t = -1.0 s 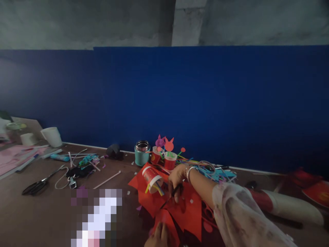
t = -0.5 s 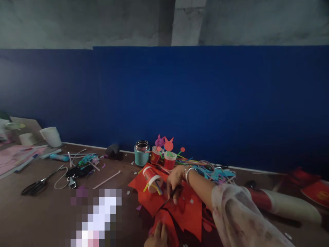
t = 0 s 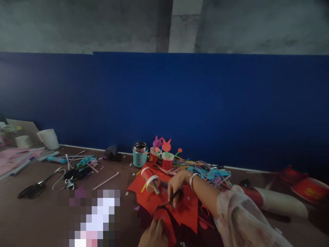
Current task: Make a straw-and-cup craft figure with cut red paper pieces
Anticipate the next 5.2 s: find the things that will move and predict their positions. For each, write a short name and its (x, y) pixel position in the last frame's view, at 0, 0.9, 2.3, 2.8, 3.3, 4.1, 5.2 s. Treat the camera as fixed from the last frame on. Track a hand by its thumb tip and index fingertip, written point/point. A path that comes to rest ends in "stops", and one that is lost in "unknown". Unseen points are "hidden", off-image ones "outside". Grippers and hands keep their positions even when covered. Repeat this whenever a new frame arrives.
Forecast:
black scissors: (173, 199) (184, 218) (199, 202) (203, 187) (190, 204) (192, 205) (192, 205)
red paper piece: hidden (166, 230) (178, 199) (180, 186) (175, 182) (177, 185) (175, 183)
right hand: (178, 208)/(172, 208) (182, 228)/(183, 228) (189, 201)/(189, 194) (193, 187)/(194, 182) (180, 198)/(179, 193) (185, 200)/(183, 192) (184, 199)/(183, 202)

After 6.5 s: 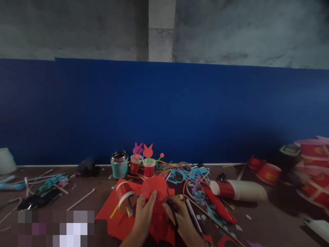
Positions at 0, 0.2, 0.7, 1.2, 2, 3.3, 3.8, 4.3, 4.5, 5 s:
left hand: (158, 192)/(159, 195) (157, 191)/(157, 197) (153, 190)/(152, 200) (154, 190)/(151, 200) (159, 194)/(159, 196) (158, 193)/(159, 200) (159, 194)/(159, 203) (157, 193)/(156, 198) (160, 194)/(159, 204) (158, 194)/(158, 199)
right hand: (162, 204)/(164, 208) (161, 206)/(164, 208) (160, 207)/(163, 210) (160, 208)/(163, 211) (159, 211)/(162, 212) (160, 209)/(163, 210) stops

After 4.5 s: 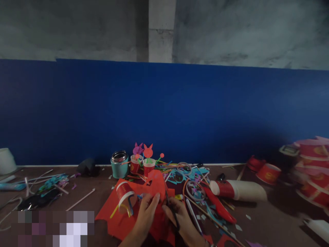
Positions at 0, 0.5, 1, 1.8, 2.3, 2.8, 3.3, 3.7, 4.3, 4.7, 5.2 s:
red paper piece: (156, 184) (156, 183) (156, 182) (158, 182) (160, 183) (161, 184) (161, 184) (161, 184) (162, 186) stops
left hand: (160, 194)/(159, 204) (158, 194)/(158, 199) (156, 193)/(154, 193) (155, 192)/(154, 193) (160, 194)/(160, 198) (157, 191)/(156, 198) (159, 192)/(159, 197) (159, 192)/(158, 198) (156, 191)/(157, 197) (158, 190)/(156, 200) (156, 190)/(154, 197)
right hand: (161, 207)/(163, 209) (161, 209)/(164, 210) (160, 209)/(163, 211) (160, 208)/(164, 211) (163, 206)/(165, 209) (162, 206)/(164, 210) (163, 208)/(159, 204) (163, 207)/(159, 201) (163, 206)/(159, 203) (162, 207)/(159, 206) (162, 206)/(160, 207)

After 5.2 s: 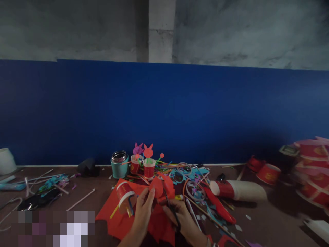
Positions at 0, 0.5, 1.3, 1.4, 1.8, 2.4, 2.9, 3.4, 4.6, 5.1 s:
red paper piece: (163, 187) (164, 188) (163, 189) (163, 189) (164, 188) (163, 189) (163, 191) (162, 192) (162, 194) (160, 196)

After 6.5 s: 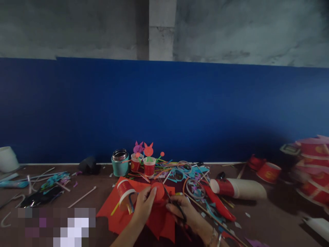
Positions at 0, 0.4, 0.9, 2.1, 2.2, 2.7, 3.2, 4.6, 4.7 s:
black scissors: (175, 204) (176, 204) (182, 190) (182, 189) (182, 189) (169, 203) (181, 190) (172, 205) (172, 205)
red paper piece: (160, 197) (161, 198) (172, 177) (165, 191) (166, 192) (164, 188) (165, 188) (158, 183) (158, 183)
red paper circle: (157, 191) (157, 192) (159, 200) (184, 235) stops
left hand: (158, 188)/(157, 196) (157, 188)/(154, 198) (159, 192)/(156, 203) (156, 197)/(161, 188) (159, 204)/(166, 194) (161, 193)/(163, 198) (160, 194)/(160, 193) (160, 190)/(161, 194) (160, 190)/(160, 194)
right hand: (165, 204)/(168, 211) (167, 207)/(169, 212) (172, 190)/(174, 189) (172, 188)/(173, 185) (172, 188)/(173, 184) (172, 206)/(165, 194) (171, 190)/(174, 184) (162, 208)/(163, 206) (162, 207)/(163, 206)

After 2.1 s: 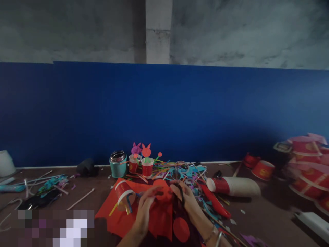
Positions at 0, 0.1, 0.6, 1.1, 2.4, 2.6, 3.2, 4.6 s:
black scissors: (179, 188) (180, 188) (166, 202) (178, 189) (169, 205) stops
red paper piece: (163, 191) (164, 192) (162, 188) (163, 188) (156, 183) (156, 183) (154, 181) (156, 179)
left hand: (154, 197)/(159, 188) (157, 203)/(163, 194) (159, 193)/(160, 198) (158, 194)/(158, 193) (158, 190)/(158, 194) (158, 190)/(158, 194) (157, 189)/(157, 194) (155, 187)/(156, 193)
right hand: (170, 188)/(171, 185) (170, 188)/(171, 184) (169, 205)/(162, 194) (169, 190)/(171, 184) (159, 208)/(161, 206) (159, 207)/(161, 205) (160, 204)/(162, 210) (160, 208)/(163, 210)

